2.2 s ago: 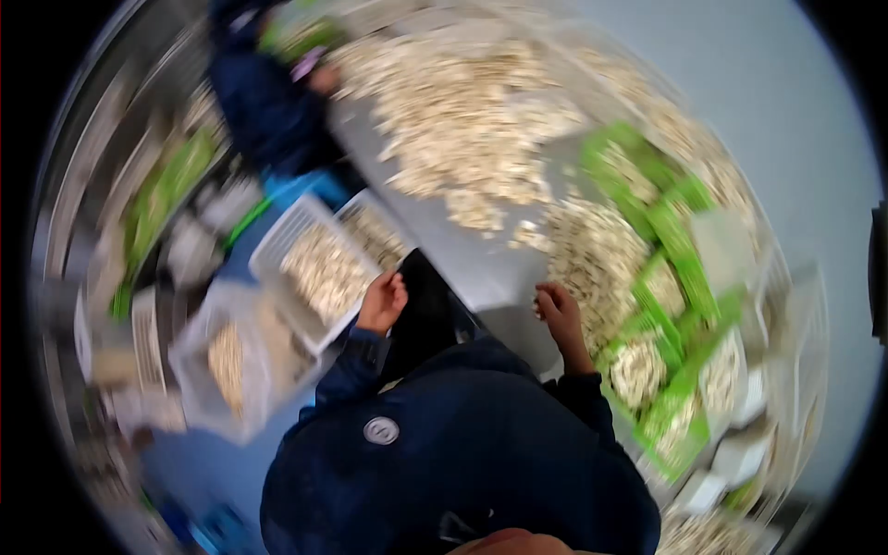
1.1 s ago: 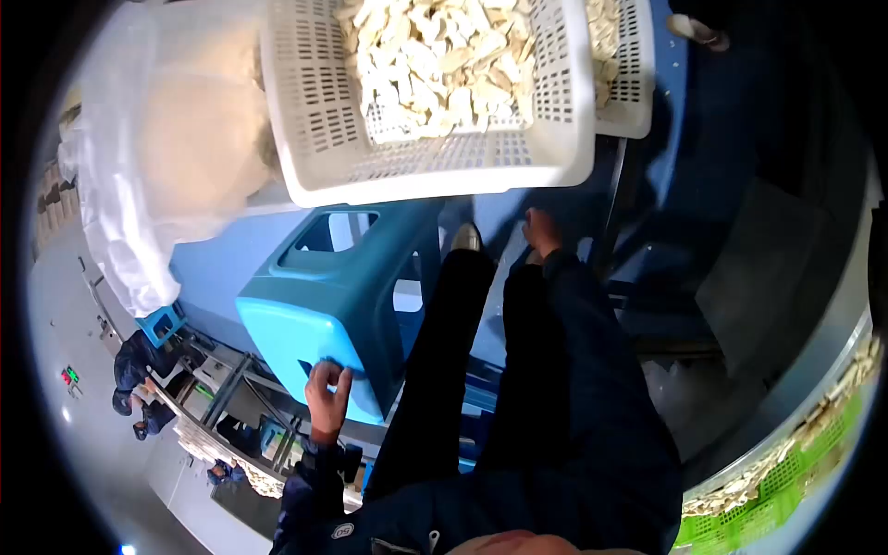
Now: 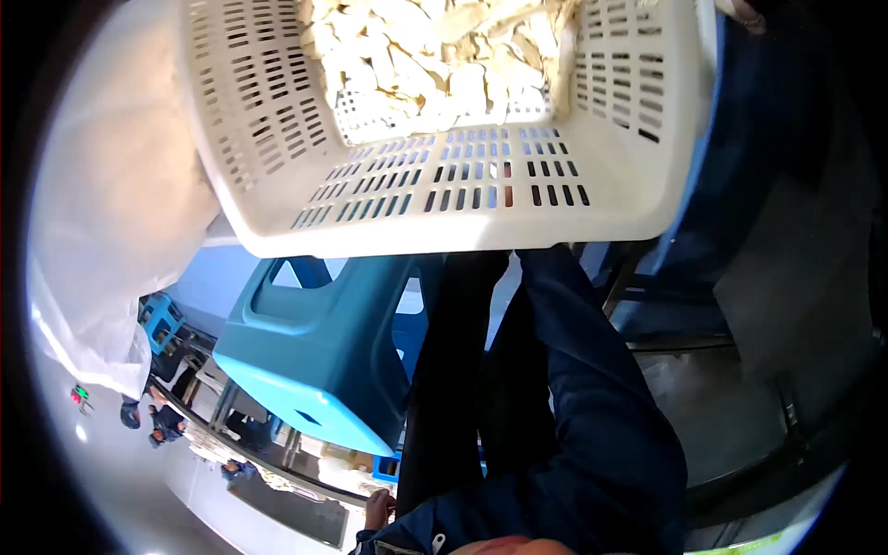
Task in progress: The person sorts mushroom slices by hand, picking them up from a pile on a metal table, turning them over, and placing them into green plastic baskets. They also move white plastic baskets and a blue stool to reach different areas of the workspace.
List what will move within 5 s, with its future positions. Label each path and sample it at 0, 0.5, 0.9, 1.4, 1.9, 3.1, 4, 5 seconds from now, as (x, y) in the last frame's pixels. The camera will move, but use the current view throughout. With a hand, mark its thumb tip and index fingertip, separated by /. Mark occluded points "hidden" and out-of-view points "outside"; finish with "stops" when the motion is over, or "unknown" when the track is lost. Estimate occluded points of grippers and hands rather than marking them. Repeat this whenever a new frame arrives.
left hand: (385, 490)/(390, 491) (387, 487)/(391, 487) (343, 491)/(350, 486) unknown
right hand: (513, 195)/(518, 192) (505, 238)/(510, 238) outside/(539, 547) outside/(744, 554) unknown

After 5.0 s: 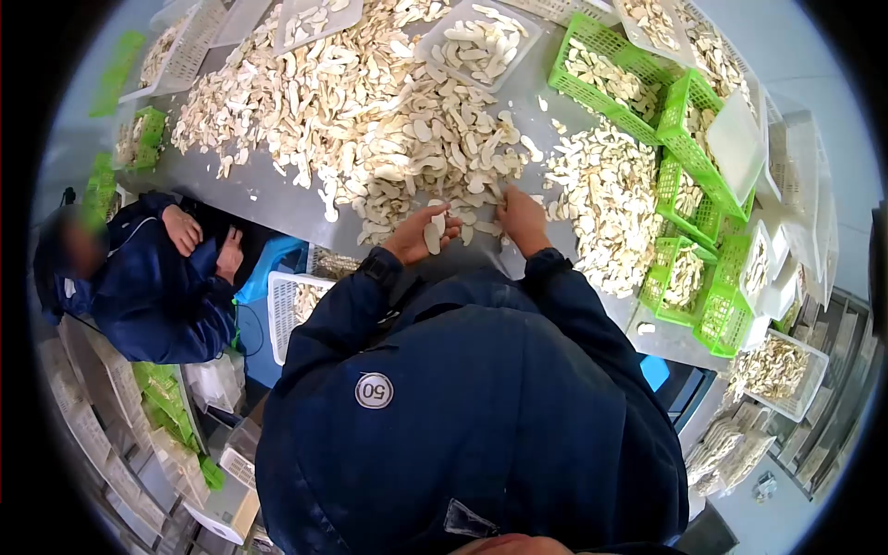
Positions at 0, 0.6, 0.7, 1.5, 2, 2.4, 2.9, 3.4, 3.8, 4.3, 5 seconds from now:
handful of mushroom slices: (436, 232) (434, 238) (432, 239) (436, 243) (437, 242) (436, 234) hidden hidden hidden (445, 205) (465, 213)
pale mushroom slice: hidden (488, 229) (487, 230) (465, 232) hidden hidden hidden hidden hidden hidden hidden
pale mushroom slice: hidden hidden hidden hidden (483, 231) (512, 223) (524, 223) (525, 222) (517, 223) (504, 221) (488, 216)
left hand: (438, 207)/(451, 207) (438, 216)/(448, 218) (436, 216)/(446, 218) (441, 219)/(453, 224) (445, 221)/(451, 222) (447, 216)/(452, 212) (446, 212)/(449, 199) (443, 216)/(450, 198) (441, 218)/(447, 202) (457, 216)/(456, 199) (486, 214)/(487, 200)
right hand: (500, 204)/(508, 196) (492, 233)/(499, 224) (487, 237)/(494, 228) (468, 237)/(481, 237) (485, 237)/(491, 242) (506, 226)/(519, 221) (517, 233)/(527, 235) (518, 228)/(520, 237) (517, 232)/(515, 228) (514, 224)/(507, 221) (494, 226)/(496, 219)

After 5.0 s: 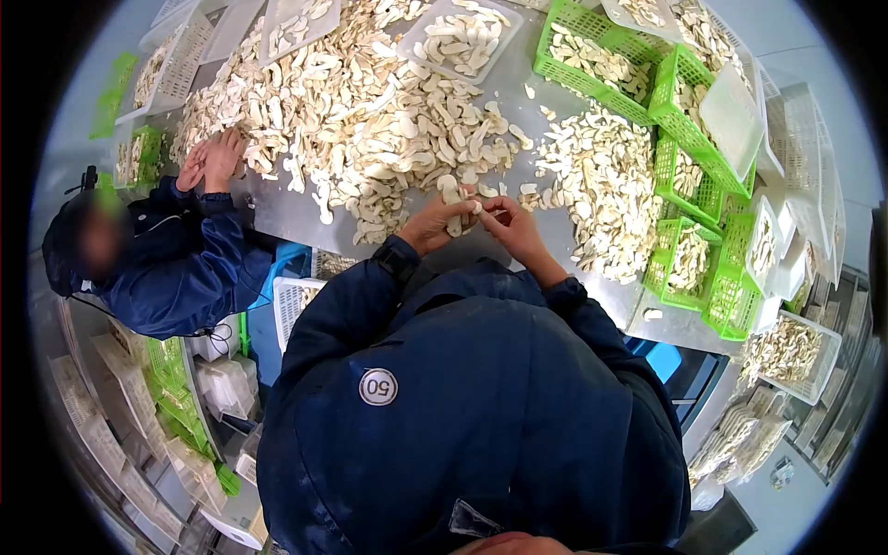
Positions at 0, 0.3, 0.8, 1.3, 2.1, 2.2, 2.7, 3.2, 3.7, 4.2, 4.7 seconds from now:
handful of mushroom slices: (452, 205) (453, 205) (454, 206) (450, 205) (434, 186) (433, 184) (424, 173) (427, 206) stops
pale mushroom slice: (476, 207) (479, 211) (478, 215) (482, 215) (500, 218) (506, 214) hidden hidden hidden hidden hidden
left hand: (472, 205)/(475, 191) (474, 207)/(476, 194) (473, 212)/(476, 198) (469, 208)/(470, 194) (464, 196)/(470, 182) (466, 198)/(473, 189) (439, 179)/(441, 169) (425, 187)/(435, 179) (429, 190)/(441, 182) (431, 195)/(443, 184) (433, 197)/(442, 183)
right hand: (483, 216)/(485, 209) (480, 222)/(482, 204) (484, 224)/(491, 210) (489, 220)/(485, 224) (510, 220)/(512, 229) (520, 215)/(524, 223) (510, 168)/(510, 154) (496, 171)/(494, 161) (492, 174)/(492, 174) (477, 145)/(488, 137) (485, 181)/(484, 167)

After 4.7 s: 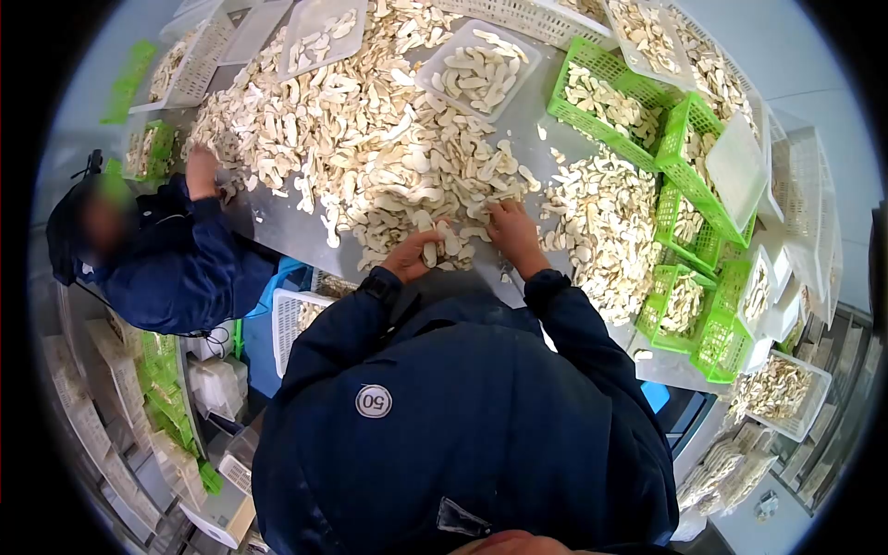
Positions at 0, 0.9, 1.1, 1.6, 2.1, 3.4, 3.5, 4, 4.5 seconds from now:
right hand: (491, 223)/(491, 208) (557, 235)/(554, 237) (614, 248)/(609, 252) (548, 219)/(548, 213) (519, 212)/(521, 210) (528, 196)/(536, 188) (526, 205)/(533, 197) (509, 206)/(523, 205) (511, 212)/(520, 196)

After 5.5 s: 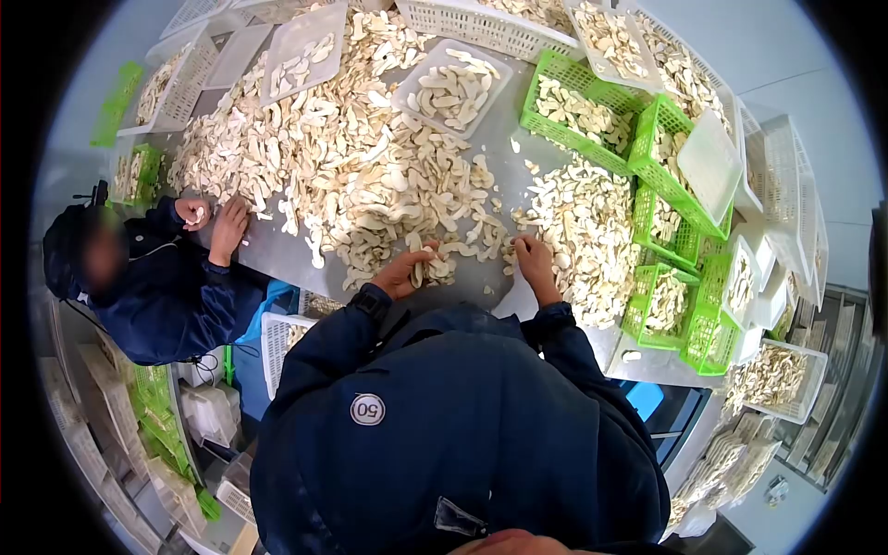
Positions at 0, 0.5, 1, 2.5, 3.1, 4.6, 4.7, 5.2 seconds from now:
right hand: (518, 241)/(516, 241) (466, 256)/(468, 246) (476, 256)/(482, 249) (483, 252)/(494, 250) (494, 255)/(504, 244) (455, 265)/(455, 273) (449, 269)/(451, 277) (482, 246)/(489, 233)

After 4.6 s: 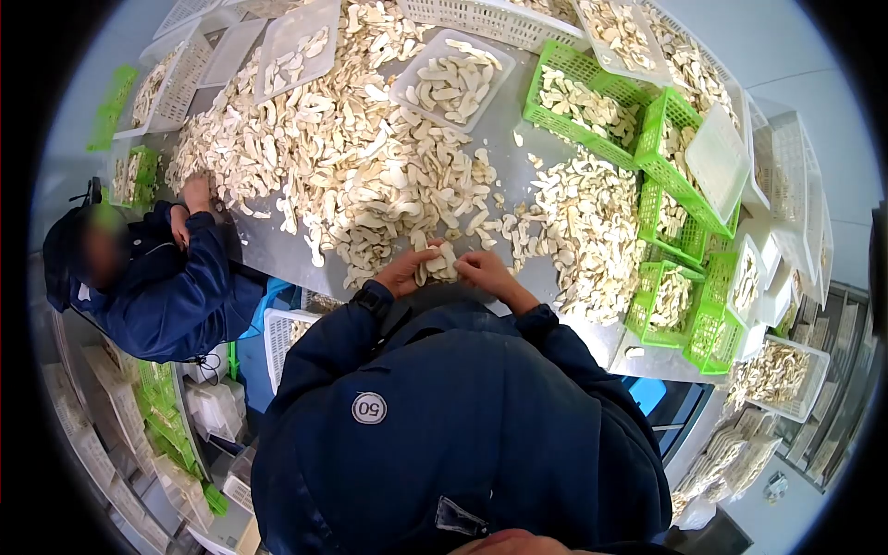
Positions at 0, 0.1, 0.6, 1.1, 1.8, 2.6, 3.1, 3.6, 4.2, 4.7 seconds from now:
handful of mushroom slices: (430, 262) (430, 264) (428, 262) (429, 261) (429, 260) (430, 260) (429, 261) (429, 261) (396, 274) (319, 384)
left hand: (435, 250)/(444, 243) (437, 252)/(446, 244) (437, 253)/(445, 243) (436, 252)/(445, 242) (436, 251)/(444, 242) (435, 250)/(442, 242) (434, 250)/(442, 243) (435, 250)/(442, 243) (382, 251)/(404, 250) (310, 380)/(318, 375)
right hand: (456, 264)/(457, 272) (450, 268)/(452, 276) (484, 244)/(491, 230) (489, 241)/(489, 240) (495, 235)/(486, 234) (493, 235)/(497, 226) (474, 229)/(475, 219) (481, 237)/(484, 231) (453, 242)/(453, 242) (429, 254)/(427, 254)

